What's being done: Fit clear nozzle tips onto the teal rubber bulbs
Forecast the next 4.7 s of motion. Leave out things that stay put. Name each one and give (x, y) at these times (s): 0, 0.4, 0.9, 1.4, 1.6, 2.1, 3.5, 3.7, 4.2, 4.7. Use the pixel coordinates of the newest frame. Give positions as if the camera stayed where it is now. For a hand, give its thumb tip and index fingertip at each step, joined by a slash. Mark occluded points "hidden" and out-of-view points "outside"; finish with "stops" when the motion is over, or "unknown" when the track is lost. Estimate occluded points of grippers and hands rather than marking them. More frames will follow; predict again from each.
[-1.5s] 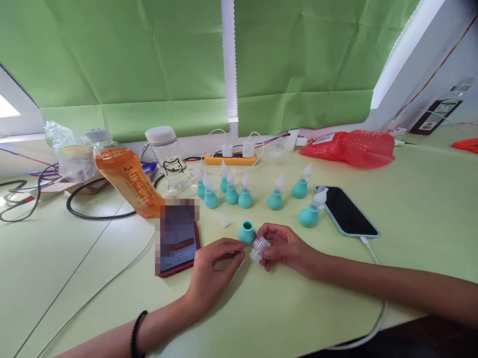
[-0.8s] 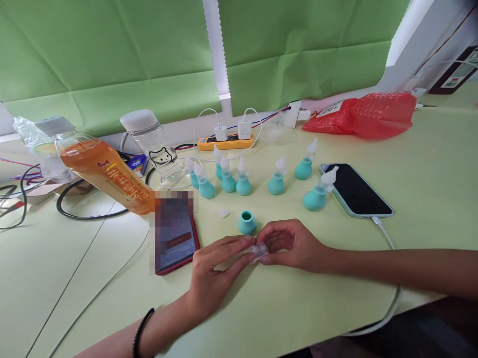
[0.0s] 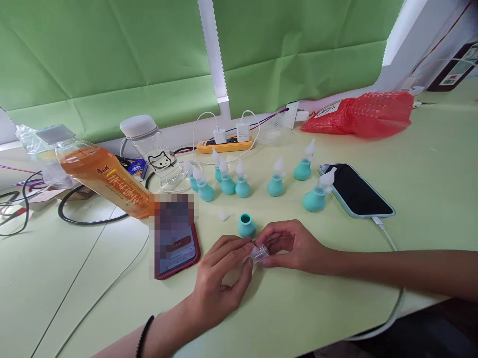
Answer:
left hand: (249, 263)/(261, 250) (247, 264)/(260, 252) (247, 258)/(259, 250) (246, 260)/(263, 250) (247, 262)/(262, 252) (250, 268)/(263, 246) (242, 263)/(245, 245) (228, 220)/(233, 213) (227, 211)/(237, 198) (237, 243)/(241, 222)

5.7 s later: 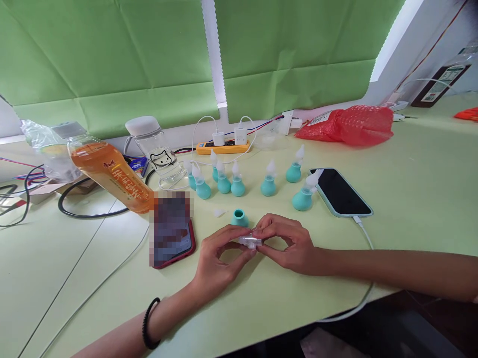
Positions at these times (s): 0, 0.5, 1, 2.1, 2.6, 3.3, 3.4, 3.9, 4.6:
teal rubber bulb: (240, 219) (240, 219) (240, 219) (237, 226) (238, 244) (242, 253) (241, 253) (242, 249) (250, 257)
clear plastic nozzle base: (251, 242) (258, 234) (258, 213) (255, 211) (258, 225) (260, 244) (258, 245) (256, 238) (259, 239)
left hand: (254, 252)/(254, 235) (237, 232)/(230, 201) (220, 214)/(222, 212) (245, 231)/(242, 224) (245, 245)/(236, 247) (252, 252)/(253, 244) (253, 252)/(253, 243) (254, 247)/(247, 242) (256, 255)/(244, 217)
right hand: (260, 247)/(254, 243) (265, 243)/(265, 234) (261, 217)/(259, 208) (259, 216)/(255, 210) (260, 232)/(256, 222) (269, 251)/(252, 243) (270, 252)/(252, 244) (262, 247)/(252, 243) (253, 258)/(242, 234)

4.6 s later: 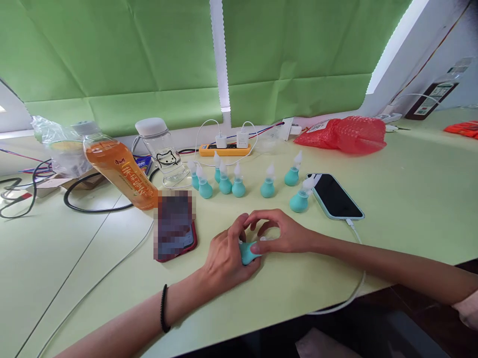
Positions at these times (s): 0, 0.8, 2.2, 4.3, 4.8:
teal rubber bulb: (249, 253) (244, 241) (236, 253) (264, 172) (264, 172)
clear nozzle tip: hidden (252, 218) (258, 234) (267, 157) (267, 157)
left hand: (255, 251)/(245, 215) (248, 248)/(245, 215) (251, 246)/(253, 234) unknown
right hand: (251, 253)/(242, 231) (251, 226)/(251, 220) (264, 239)/(257, 235) (276, 160)/(270, 149) (266, 177)/(262, 155)

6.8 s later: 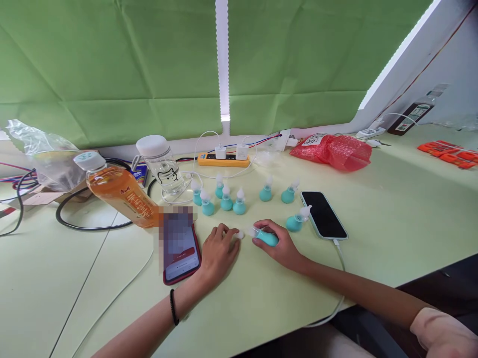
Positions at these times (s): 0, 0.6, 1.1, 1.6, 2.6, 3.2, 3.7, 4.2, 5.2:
teal rubber bulb: (267, 238) (260, 251) (260, 245) (260, 246) (261, 240) (263, 262) (264, 243) (254, 230) (253, 230)
clear plastic nozzle base: (253, 232) (247, 238) (247, 236) (247, 237) (246, 235) (249, 263) (230, 234) (233, 238) (233, 238)
teal rubber bulb: (208, 208) (208, 208) (208, 208) (208, 208) (208, 208) (208, 208) (208, 208) (208, 208) (249, 267)
clear nozzle tip: (205, 195) (205, 195) (205, 195) (205, 195) (205, 195) (205, 195) (205, 195) (205, 195) (229, 233)
left hand: (238, 239)/(238, 232) (240, 243)/(245, 240) (241, 243)/(246, 239) (238, 241)/(243, 239) (230, 233)/(236, 228) (250, 252)/(238, 273) (234, 229)/(227, 237) (225, 228)/(227, 214) (234, 235)/(233, 227)
right hand: (256, 240)/(255, 229) (252, 249)/(249, 236) (251, 251)/(249, 234) (251, 249)/(249, 236) (252, 246)/(251, 234) (256, 274)/(254, 262) (261, 250)/(254, 240) (258, 231)/(260, 228) (270, 276)/(260, 238)

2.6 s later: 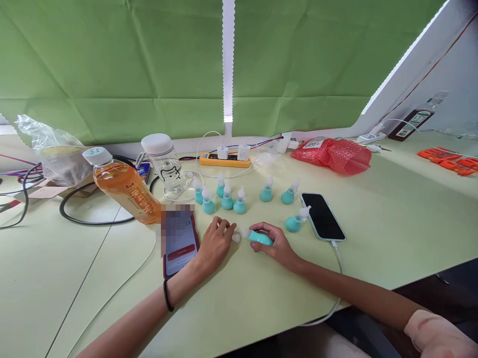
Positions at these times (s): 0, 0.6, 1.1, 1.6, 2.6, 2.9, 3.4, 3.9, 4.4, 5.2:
teal rubber bulb: (261, 239) (262, 259) (264, 241) (254, 228) stops
clear plastic nozzle base: (246, 234) (248, 261) (230, 231) (234, 237) stops
teal rubber bulb: (208, 206) (208, 206) (208, 206) (208, 206) (248, 265) (261, 258) (263, 255) (260, 250) (259, 253) (256, 257)
clear nozzle tip: (205, 193) (205, 193) (205, 193) (205, 193) (230, 230) (241, 236) (230, 231) hidden hidden (205, 234)
clear plastic nozzle base: hidden hidden hidden hidden (238, 244) (250, 245) (248, 246) (246, 243) (245, 246) (243, 249)
left hand: (230, 231)/(236, 226) (250, 250)/(237, 270) (235, 227)/(228, 235) (225, 227)/(228, 213) (235, 231)/(234, 224) (246, 240)/(248, 235) (232, 234)/(236, 223) (242, 244)/(249, 235) (243, 245)/(245, 250) (234, 248)/(238, 258)
right hand: (252, 244)/(251, 233) (255, 271)/(253, 260) (260, 248)/(254, 238) (258, 230)/(259, 227) (269, 273)/(260, 236) (250, 257)/(250, 260) (252, 260)/(256, 257) (252, 253)/(249, 244) (252, 256)/(249, 244) (252, 258)/(247, 248)

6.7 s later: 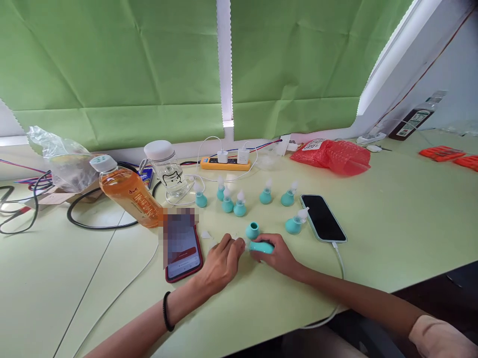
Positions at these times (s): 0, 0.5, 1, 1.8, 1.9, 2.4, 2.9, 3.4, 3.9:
teal rubber bulb: (261, 248) (259, 254) (261, 273) (270, 220) (270, 220) (270, 226) stops
clear plastic nozzle base: (246, 245) (240, 246) (235, 244) (226, 241) (225, 241) (229, 237) (229, 229) (226, 230) hidden
teal rubber bulb: (293, 226) (293, 226) (293, 226) (293, 226) (293, 226) (293, 226) (293, 225) (269, 276) (263, 271)
clear nozzle tip: (303, 214) (303, 214) (303, 214) (303, 214) (303, 214) (303, 214) (302, 212) (245, 264) (227, 236)
left hand: (238, 245)/(241, 248) (225, 229)/(230, 227) (254, 263)/(243, 281) (224, 246)/(231, 235) (223, 248)/(229, 233) (212, 245)/(220, 246) (215, 234)/(221, 234) (252, 270)/(233, 269) (233, 231)/(224, 254)
right hand: (251, 252)/(255, 251) (250, 261)/(249, 250) (252, 294)/(257, 286) (268, 220)/(264, 210) (266, 220)/(263, 210) (271, 227)/(279, 215) (292, 222)/(296, 205) (260, 276)/(260, 278) (254, 279)/(251, 274)

